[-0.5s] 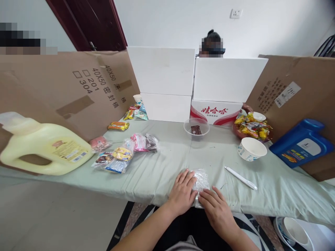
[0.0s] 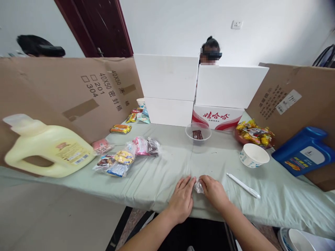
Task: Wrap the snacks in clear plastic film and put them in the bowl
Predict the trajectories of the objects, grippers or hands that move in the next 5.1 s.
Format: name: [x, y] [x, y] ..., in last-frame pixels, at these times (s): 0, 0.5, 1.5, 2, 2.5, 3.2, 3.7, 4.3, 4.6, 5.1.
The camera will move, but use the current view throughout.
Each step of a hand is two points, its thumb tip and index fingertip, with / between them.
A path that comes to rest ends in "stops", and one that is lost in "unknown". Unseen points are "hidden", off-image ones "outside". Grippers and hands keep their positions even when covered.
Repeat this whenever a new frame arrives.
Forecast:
clear plastic film: [154, 146] [154, 146] [154, 146] [154, 146] [154, 146] [186, 167] [187, 173] [197, 177] [191, 178] [204, 177]
dark brown snack packet: [153, 147] [153, 147] [153, 147] [153, 147] [166, 157] [186, 171] [187, 176] [196, 180] [198, 181] [202, 182]
white utility knife: [243, 185] [243, 185] [243, 185] [243, 185] [243, 185] [225, 183] [189, 173] [248, 190] stops
left hand: [189, 196]/[197, 179] [195, 197]/[200, 189] [185, 194]/[190, 189] [188, 199]/[192, 191] [157, 154]/[160, 147] [183, 167]/[180, 154] [185, 174]/[183, 165] [195, 187]/[194, 168] [172, 172]/[172, 173] [189, 181]/[194, 174]
right hand: [202, 180]/[200, 183] [214, 174]/[214, 173] [253, 157]/[246, 153] unknown

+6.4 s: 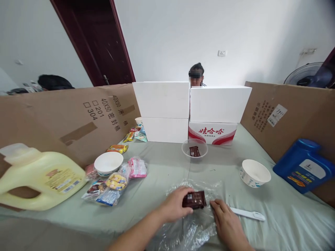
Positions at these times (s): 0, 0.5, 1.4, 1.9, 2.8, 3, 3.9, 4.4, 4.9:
clear plastic film: [193, 216] [192, 207] [193, 220] [193, 210] [183, 210] [187, 211] [190, 202] [189, 198] [189, 197]
dark brown snack packet: [195, 200] [199, 144] [195, 150] stops
left hand: [192, 208]/[195, 190] [201, 145]/[200, 140] [161, 239]/[164, 246] [163, 200]/[166, 192] [169, 194]/[170, 186] [168, 192]/[169, 192] [165, 188]/[167, 188] [183, 197]/[187, 190] [169, 186]/[173, 180]
right hand: [218, 213]/[208, 202] [214, 211]/[208, 204] [226, 244]/[222, 248] [223, 209]/[221, 205] [201, 206]/[201, 194] [209, 197]/[207, 190] [212, 183]/[211, 184] [197, 192]/[194, 186] [209, 182]/[206, 177]

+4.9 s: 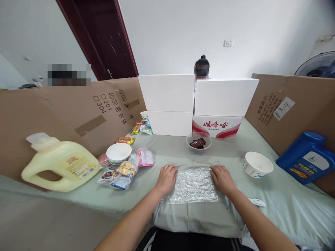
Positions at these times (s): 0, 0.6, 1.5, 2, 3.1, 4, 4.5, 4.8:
clear plastic film: [194, 184] [193, 184] [194, 184] [193, 179] [190, 190] [194, 191] [196, 192] [191, 190]
left hand: [174, 174]/[179, 170] [172, 171]/[176, 171] [174, 172]/[178, 173] [172, 169]/[176, 171] [166, 193]/[168, 182] [169, 181]/[171, 178] [172, 178]/[171, 176] [188, 192]/[188, 180]
right hand: [213, 173]/[210, 168] [213, 171]/[210, 169] [216, 173]/[213, 170] [214, 168]/[211, 165] [211, 224]/[207, 200] [221, 191]/[221, 195] [219, 192]/[220, 185] [192, 209]/[192, 186]

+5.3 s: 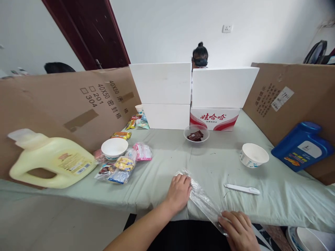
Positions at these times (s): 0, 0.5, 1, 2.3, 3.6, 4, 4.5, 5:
clear plastic film: [203, 199] [209, 206] [207, 196] [205, 193] [202, 190] [198, 183] [198, 180] [202, 179]
left hand: [190, 186]/[191, 181] [208, 209]/[213, 190] [207, 209]/[211, 188] [201, 185]/[206, 178] [204, 191]/[206, 166] [193, 179]/[198, 164] [194, 185]/[199, 182] [195, 189]/[203, 188]

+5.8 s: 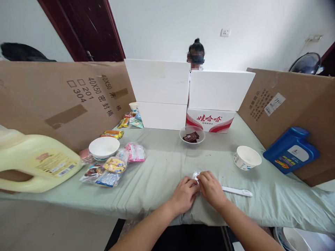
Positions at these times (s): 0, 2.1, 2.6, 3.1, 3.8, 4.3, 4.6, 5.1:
pink snack packets: [136, 152] [138, 159] [163, 148] [187, 177] [190, 180] [194, 178] [197, 180] [195, 185]
clear plastic film: [136, 150] [138, 158] [163, 145] [187, 175] [191, 177] [191, 177] [198, 177] [193, 183]
white utility knife: [237, 191] [237, 191] [232, 193] [224, 184] [244, 195] [256, 201] stops
left hand: [195, 192]/[201, 192] [143, 153]/[145, 145] [163, 139]/[162, 138] [180, 177]/[178, 172] [178, 176]/[177, 169] [156, 172]/[156, 168] [186, 180]/[190, 178] [173, 187]/[180, 183]

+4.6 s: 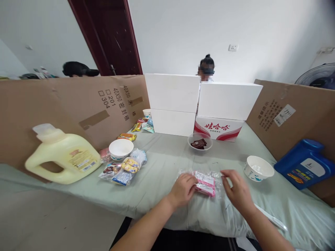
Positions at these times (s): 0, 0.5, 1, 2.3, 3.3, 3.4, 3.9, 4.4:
pink snack packets: [204, 185] [202, 191] [205, 194] [206, 138] [202, 143] stops
clear plastic film: [205, 182] [200, 188] [204, 192] [199, 189] [192, 195] [190, 193] [196, 197] [196, 187]
left hand: [193, 185]/[198, 183] [180, 191]/[187, 187] [200, 192]/[207, 180] [208, 137]/[204, 133] [180, 171]/[182, 163] [175, 171]/[177, 166] [167, 218]/[171, 221] [174, 176]/[176, 174]
right hand: [221, 179]/[218, 175] [219, 198]/[212, 192] [214, 184]/[210, 177] [215, 186]/[210, 179] [212, 186]/[210, 175] [213, 184]/[212, 175] [226, 234]/[217, 229] [220, 185]/[219, 178]

